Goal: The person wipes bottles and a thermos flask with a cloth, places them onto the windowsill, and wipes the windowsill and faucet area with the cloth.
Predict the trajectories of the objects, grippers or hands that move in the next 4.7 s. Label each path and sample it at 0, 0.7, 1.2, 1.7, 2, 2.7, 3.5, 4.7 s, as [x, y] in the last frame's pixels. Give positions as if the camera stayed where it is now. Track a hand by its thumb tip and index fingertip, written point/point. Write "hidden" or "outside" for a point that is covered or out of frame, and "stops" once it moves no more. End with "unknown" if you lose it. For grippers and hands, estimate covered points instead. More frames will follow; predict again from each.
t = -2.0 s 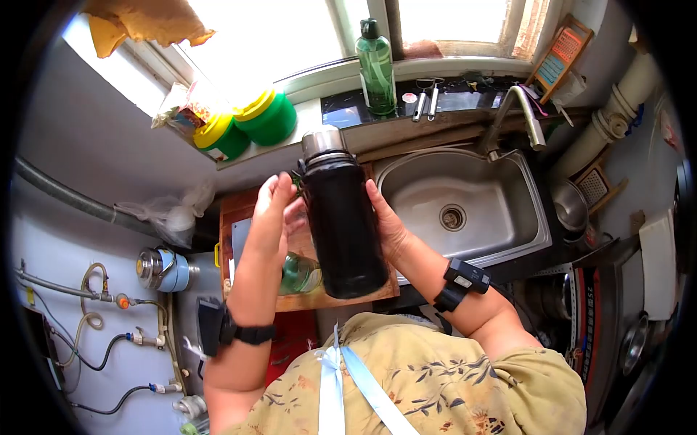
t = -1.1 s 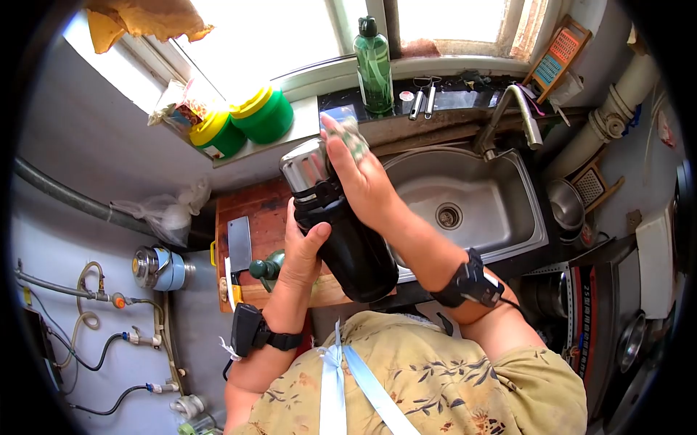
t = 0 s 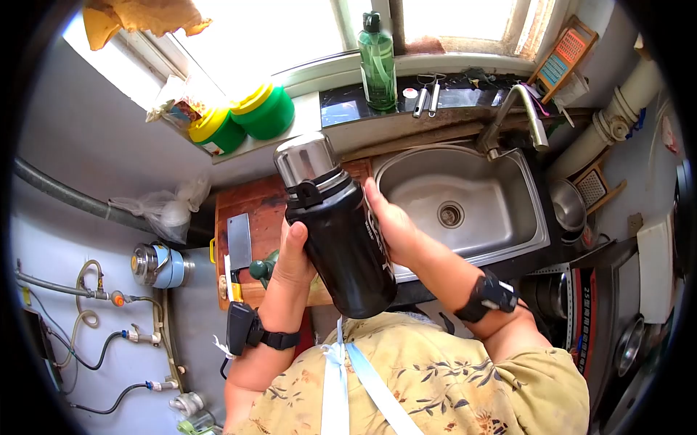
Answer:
black thermos flask with steel cap: [338, 228] [338, 237] [332, 221] [276, 219] [288, 222] [305, 234] [318, 233] [309, 229]
green and white cloth: [342, 156] [323, 139] [362, 184] [375, 227] [345, 311] [353, 229] [348, 179] [359, 189]
left hand: [297, 226]/[326, 190] [315, 237]/[319, 186] [318, 202]/[289, 174] [204, 217]/[253, 176] [217, 230]/[261, 182] [268, 207]/[278, 185] [302, 218]/[300, 184] [256, 225]/[269, 186]
right hand: [369, 183]/[335, 194] [340, 115]/[305, 146] [345, 203]/[338, 175] [387, 217]/[370, 205] [361, 223]/[317, 237] [331, 255]/[327, 209] [318, 228]/[323, 168] [357, 150]/[332, 168]

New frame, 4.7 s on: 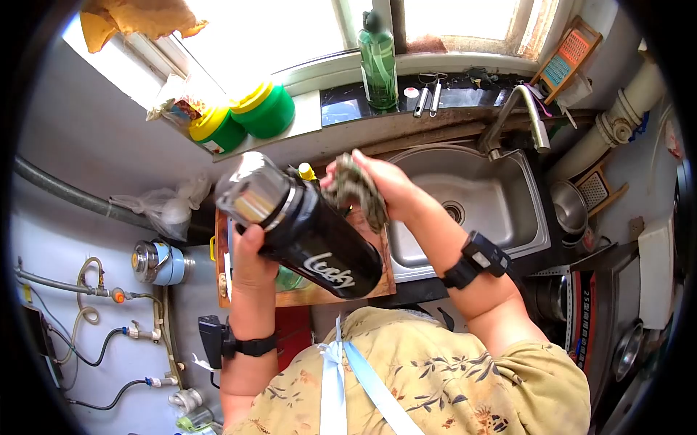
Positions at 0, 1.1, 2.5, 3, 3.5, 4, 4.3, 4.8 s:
black thermos flask with steel cap: [305, 231] [337, 236] [300, 203] [303, 207] [333, 221] [354, 194] [344, 147] [303, 74]
green and white cloth: [356, 190] [368, 217] [351, 278] [385, 198] [382, 160] [377, 116] [413, 121] [453, 195]
left hand: [252, 227]/[266, 187] [349, 247]/[324, 193] [236, 207]/[245, 151] [230, 183]/[247, 165] [319, 209]/[300, 166] [362, 166]/[318, 115] [348, 102]/[322, 80] [299, 35]/[274, 36]
right hand: [355, 151]/[330, 169] [294, 181]/[304, 182] [379, 200]/[344, 198] [374, 227]/[376, 182] [321, 144]/[293, 156] [371, 135]/[352, 129] [410, 140]/[401, 123] [461, 190]/[451, 183]

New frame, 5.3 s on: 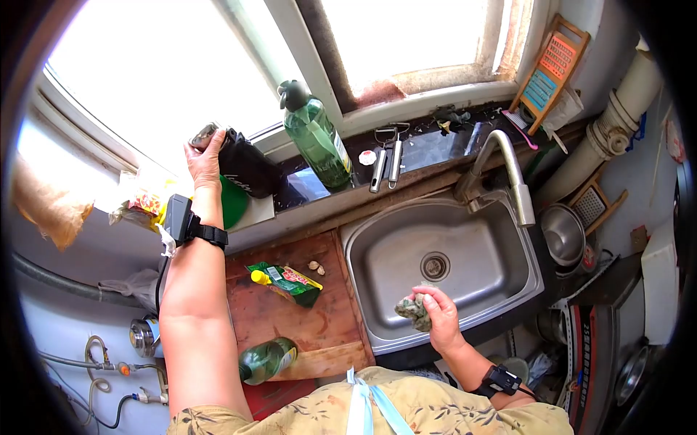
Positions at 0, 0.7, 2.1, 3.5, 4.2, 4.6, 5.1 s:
green and white cloth: [414, 311] [401, 321] [385, 340] [336, 192] [389, 307] [420, 313] [418, 320]
green sauce pouch with yellow cap: [286, 283] [286, 283] [284, 298] [290, 289] [260, 237] [286, 168] [296, 157]
dark green pump bottle: [317, 139] [317, 139] [317, 139] [344, 114] [346, 122] stops
left hand: [223, 129]/[205, 132] [209, 144]/[192, 141] [261, 297]/[271, 271] [264, 286]/[270, 275] [228, 220]/[224, 212] [256, 145]/[253, 137] [273, 124]/[271, 119]
right hand: [426, 296]/[415, 291] [411, 303]/[401, 298] [383, 308]/[373, 300] [320, 170]/[326, 146] [387, 292]/[373, 274] [422, 302]/[409, 283] [418, 310]/[408, 293]

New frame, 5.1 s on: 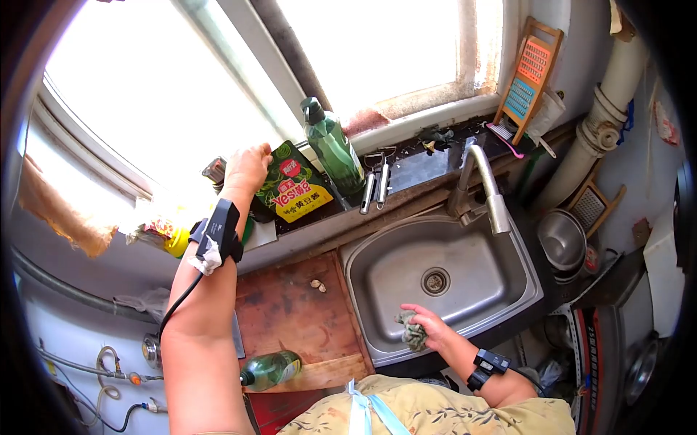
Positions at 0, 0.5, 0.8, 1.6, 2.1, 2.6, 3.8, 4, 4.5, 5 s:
green and white cloth: [412, 331] [415, 340] [409, 342] [340, 364] [371, 367] [240, 345] [240, 319] [283, 379] [235, 330] [287, 358]
green sauce pouch with yellow cap: [292, 185] [293, 170] stops
green pump bottle with yellow and white label: [271, 370] [271, 370] [271, 370] [268, 369] [270, 358] [282, 351] [264, 353] [266, 361] [261, 359] [226, 343]
left hand: [269, 158]/[267, 152] [279, 157]/[261, 121] [265, 184]/[254, 154] [275, 384]/[236, 366] [274, 375]/[248, 362] [282, 370]/[260, 351] [250, 370]/[233, 345] [252, 388]/[237, 349] [240, 381]/[233, 344] [197, 351]/[194, 332]
right hand: [411, 321]/[402, 306] [412, 329]/[403, 316] [406, 330]/[398, 317] [331, 352]/[324, 341] [363, 352]/[360, 342] [245, 359]/[237, 341] [238, 328]/[236, 320] [231, 335]/[225, 336] [237, 338]/[231, 334] [293, 371]/[282, 364]

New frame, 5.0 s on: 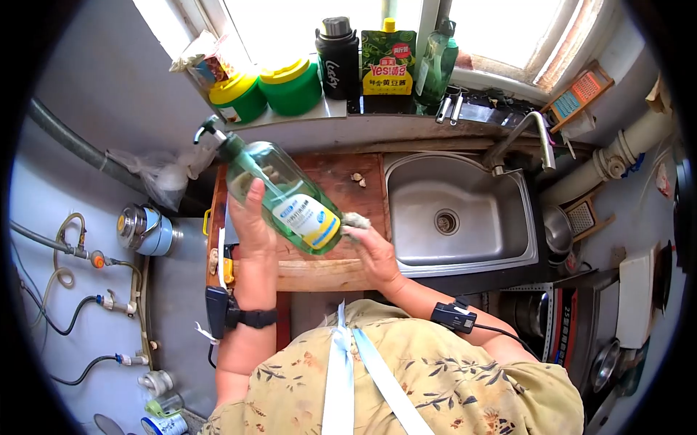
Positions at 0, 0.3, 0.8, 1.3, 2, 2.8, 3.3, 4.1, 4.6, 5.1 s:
green and white cloth: [354, 224] [345, 245] [361, 246] [359, 270] [383, 212] [327, 179] [309, 179] [338, 216] [308, 213] [353, 286]
green pump bottle with yellow and white label: [279, 194] [291, 191] [298, 197] [332, 201] [316, 211] [338, 222] [341, 234] [287, 222] [272, 239] [304, 250]
left hand: [259, 181]/[254, 163] [268, 180]/[258, 159] [296, 213]/[269, 164] [316, 219]/[299, 159] [268, 191]/[270, 173] [308, 207]/[305, 173] [322, 211]/[299, 164] [258, 206]/[250, 183] [245, 229]/[244, 199] [262, 245]/[274, 212]
right hand: [352, 243]/[346, 230] [358, 200]/[330, 202] [358, 219]/[339, 224] [379, 213]/[342, 213] [367, 222]/[372, 195] [325, 174]/[323, 178] [312, 186]/[312, 174] [337, 246]/[320, 221] [299, 229]/[289, 207] [379, 227]/[348, 227]

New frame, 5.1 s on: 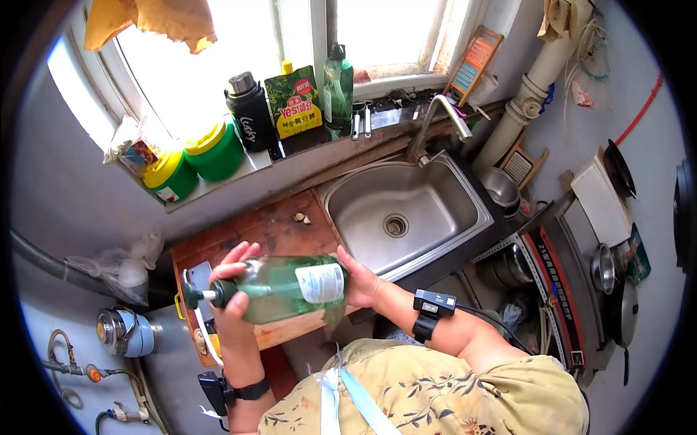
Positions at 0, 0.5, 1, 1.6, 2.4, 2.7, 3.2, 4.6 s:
green and white cloth: [335, 310] [388, 247] [422, 202] [424, 200] [445, 221] [450, 220] [450, 221] [400, 204]
green pump bottle with yellow and white label: [281, 289] [389, 197] [435, 145] [455, 145] [393, 83] [389, 82] [394, 79] [398, 77]
left hand: [243, 297]/[242, 266] [385, 182]/[370, 168] [440, 127]/[424, 117] [460, 133]/[452, 122] [396, 51]/[386, 46] [391, 50]/[380, 45] [399, 50]/[386, 43] [376, 197]/[381, 203]
right hand: [336, 250]/[310, 261] [394, 197]/[374, 201] [414, 177]/[404, 176] [408, 184]/[399, 187] [444, 207]/[439, 207] [452, 208]/[446, 208] [452, 209]/[446, 209] [397, 221]/[390, 205]

